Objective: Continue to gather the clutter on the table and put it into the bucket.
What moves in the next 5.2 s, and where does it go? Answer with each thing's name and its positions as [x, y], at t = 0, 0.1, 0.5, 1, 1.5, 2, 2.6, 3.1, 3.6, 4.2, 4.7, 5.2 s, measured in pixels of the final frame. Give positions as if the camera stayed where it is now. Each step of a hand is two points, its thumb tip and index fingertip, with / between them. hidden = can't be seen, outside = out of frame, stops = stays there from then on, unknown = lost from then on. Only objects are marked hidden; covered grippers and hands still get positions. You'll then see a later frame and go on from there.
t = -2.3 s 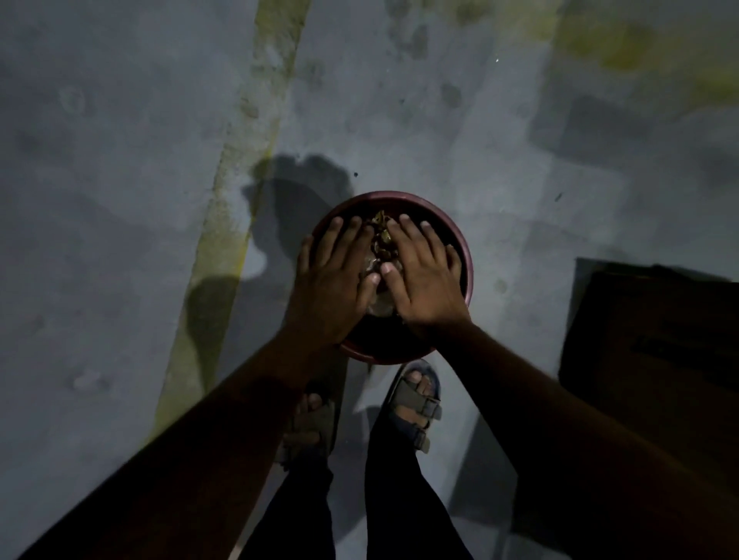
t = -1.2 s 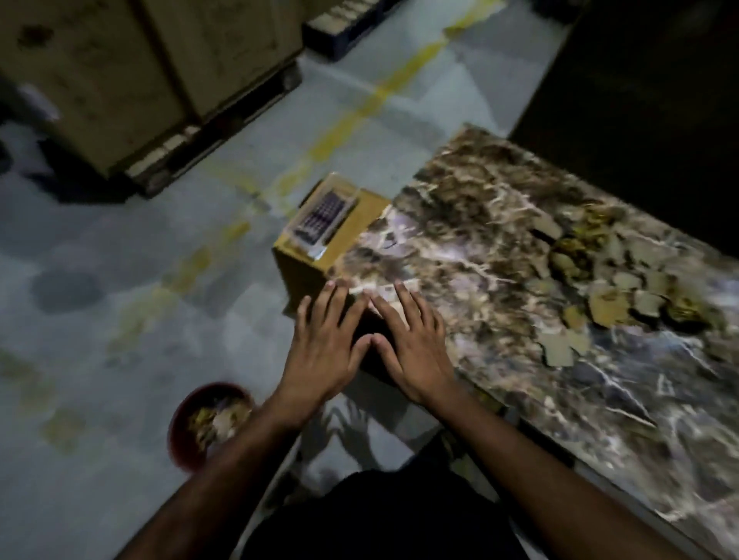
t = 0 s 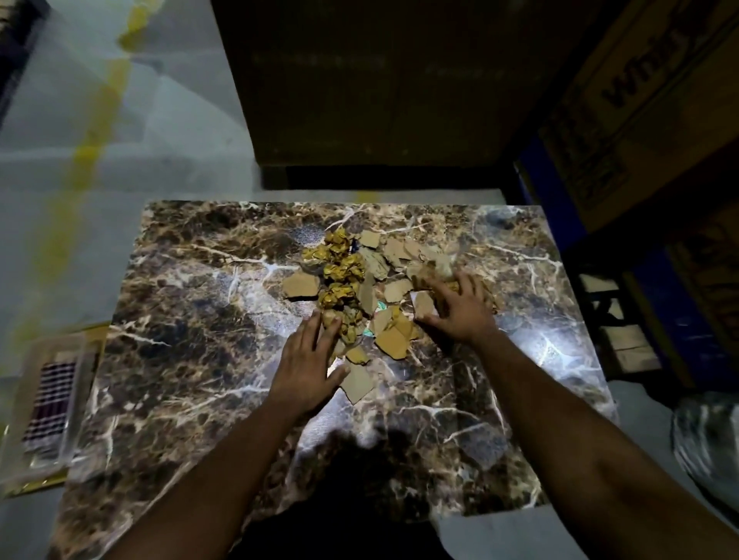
bunch of cardboard scraps with clear plastic: [390, 329] [391, 329] [387, 347] [389, 383] [396, 398] [384, 389] [403, 372] [408, 389] [421, 398] [434, 399] [430, 391] [373, 389]
left hand: [348, 363]/[335, 316] [350, 364]/[337, 320] [346, 362]/[323, 324] [357, 386]/[331, 353] [382, 372]/[362, 346] [368, 370]/[367, 359] [375, 336]/[376, 338] [332, 329]/[366, 315] [403, 428]/[385, 369] [385, 406]/[394, 387] [368, 415]/[378, 387] [342, 395]/[329, 365]
right hand: [419, 316]/[427, 279] [413, 322]/[418, 290] [423, 300]/[429, 282] [416, 346]/[409, 322] [390, 366]/[377, 345] [380, 363]/[372, 368] [390, 335]/[391, 337] [398, 348]/[403, 333] [443, 371]/[452, 367] [445, 385]/[457, 380] [445, 373]/[455, 362] [379, 366]/[388, 361]

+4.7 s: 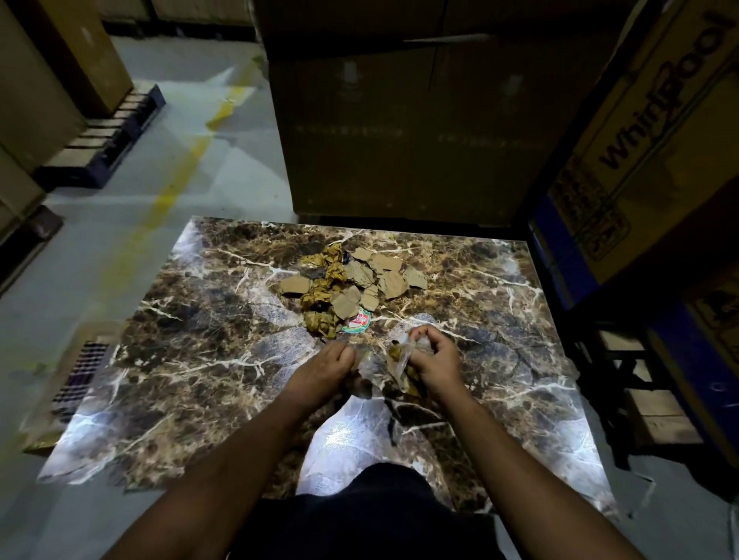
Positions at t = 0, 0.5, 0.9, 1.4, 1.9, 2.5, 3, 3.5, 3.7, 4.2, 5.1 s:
bunch of cardboard scraps with clear plastic: [382, 367] [322, 341] [148, 458] outside outside outside outside stops
left hand: [333, 398]/[343, 369] [301, 353]/[293, 326] [92, 490]/[64, 474] outside outside outside outside outside outside [164, 485]/[155, 452] [332, 264]/[323, 246]
right hand: [400, 355]/[407, 344] [335, 332]/[339, 323] [145, 449]/[145, 439] outside outside outside outside outside outside [214, 457]/[217, 421] [333, 269]/[334, 245]

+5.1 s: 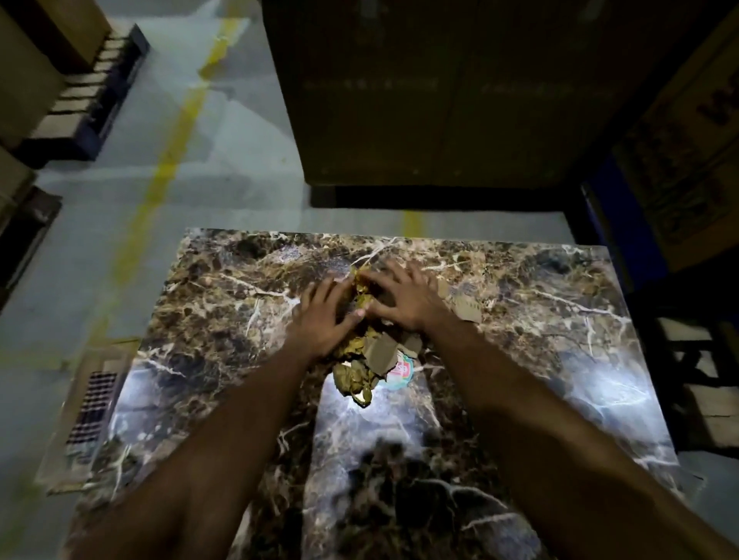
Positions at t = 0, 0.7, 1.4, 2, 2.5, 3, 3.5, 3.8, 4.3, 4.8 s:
bunch of cardboard scraps and crumpled tape: [372, 346] [378, 435] [385, 453] [376, 456] [377, 446] [383, 408] [363, 413] [227, 484] outside outside
small bunch of yellow tape wads and cardboard: [363, 294] [377, 358] [382, 347] stops
left hand: [364, 309]/[351, 276] [359, 396]/[357, 358] [334, 427]/[317, 390] [366, 460]/[355, 421] [368, 447]/[359, 410] [379, 411]/[377, 385] [355, 419]/[364, 413] [190, 542]/[210, 504] outside outside
right hand: [365, 307]/[364, 272] [396, 395]/[392, 370] [453, 415]/[453, 385] [381, 462]/[386, 426] [385, 439]/[390, 416] [390, 412]/[396, 412] [370, 401]/[370, 401] [221, 481]/[217, 484] outside outside

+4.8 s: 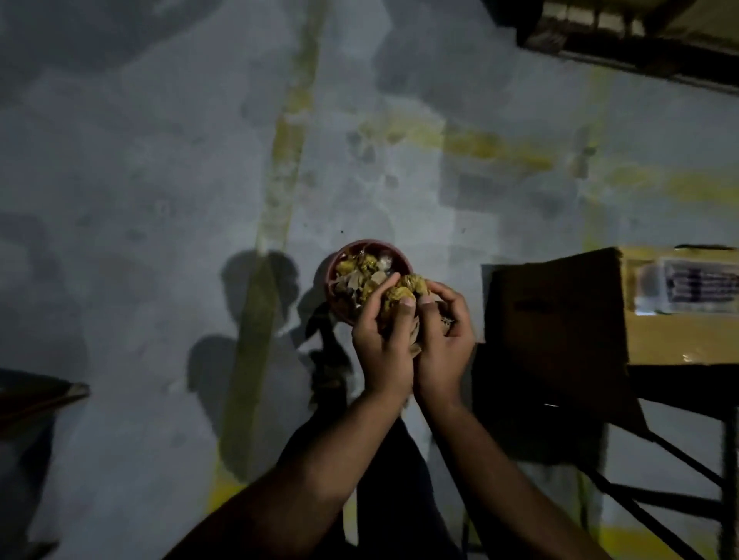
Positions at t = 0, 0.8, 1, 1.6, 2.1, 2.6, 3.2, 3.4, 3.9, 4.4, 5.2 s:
bunch of cardboard scraps and crumpled tape: [413, 308] [366, 275] stops
left hand: [407, 294]/[403, 274] [361, 288]/[359, 270] [365, 290]/[356, 266] [366, 288]/[359, 264] [364, 288]/[360, 257] [394, 308]/[397, 258] outside outside outside outside outside
right hand: [428, 297]/[425, 286] [375, 283]/[373, 267] [367, 293]/[368, 273] [366, 284]/[369, 266] [370, 288]/[368, 263] [403, 314]/[411, 275] outside outside outside outside outside

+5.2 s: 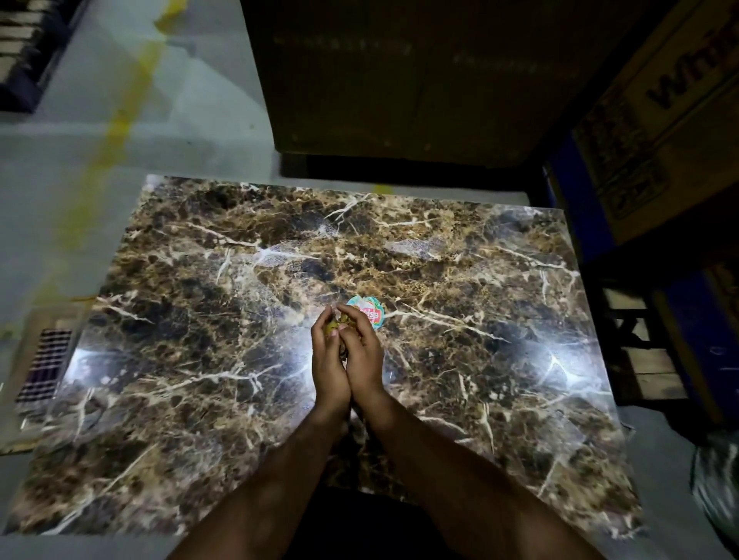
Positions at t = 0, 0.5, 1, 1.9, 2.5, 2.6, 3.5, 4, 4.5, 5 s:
small bunch of yellow tape wads and cardboard: [343, 329] [336, 357] [223, 399] outside outside outside outside outside hidden hidden
left hand: [336, 327]/[333, 308] [324, 358]/[336, 343] [191, 417]/[201, 389] outside outside outside outside outside outside outside
right hand: [343, 330]/[336, 310] [326, 353]/[326, 336] [208, 403]/[216, 369] outside outside outside outside outside outside outside

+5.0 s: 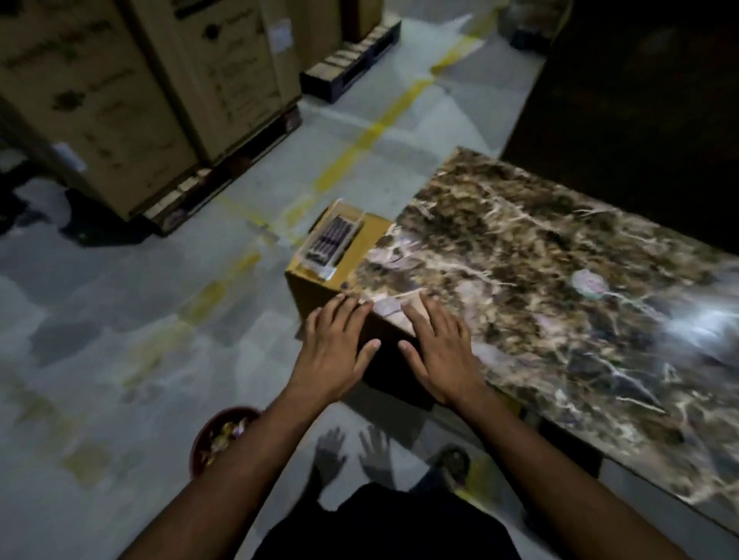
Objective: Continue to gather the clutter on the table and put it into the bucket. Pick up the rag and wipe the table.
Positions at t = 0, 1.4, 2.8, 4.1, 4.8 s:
purple and white checkered rag: [329, 241] [329, 241] [379, 209] [477, 239] [481, 208]
left hand: [374, 338]/[365, 305] [385, 223]/[374, 209] [375, 187]/[373, 176] [479, 189]/[484, 192] [462, 182]/[478, 161]
right hand: [403, 340]/[407, 308] [406, 224]/[413, 210] [400, 190]/[402, 185] [506, 206]/[499, 214] [496, 201]/[505, 191]

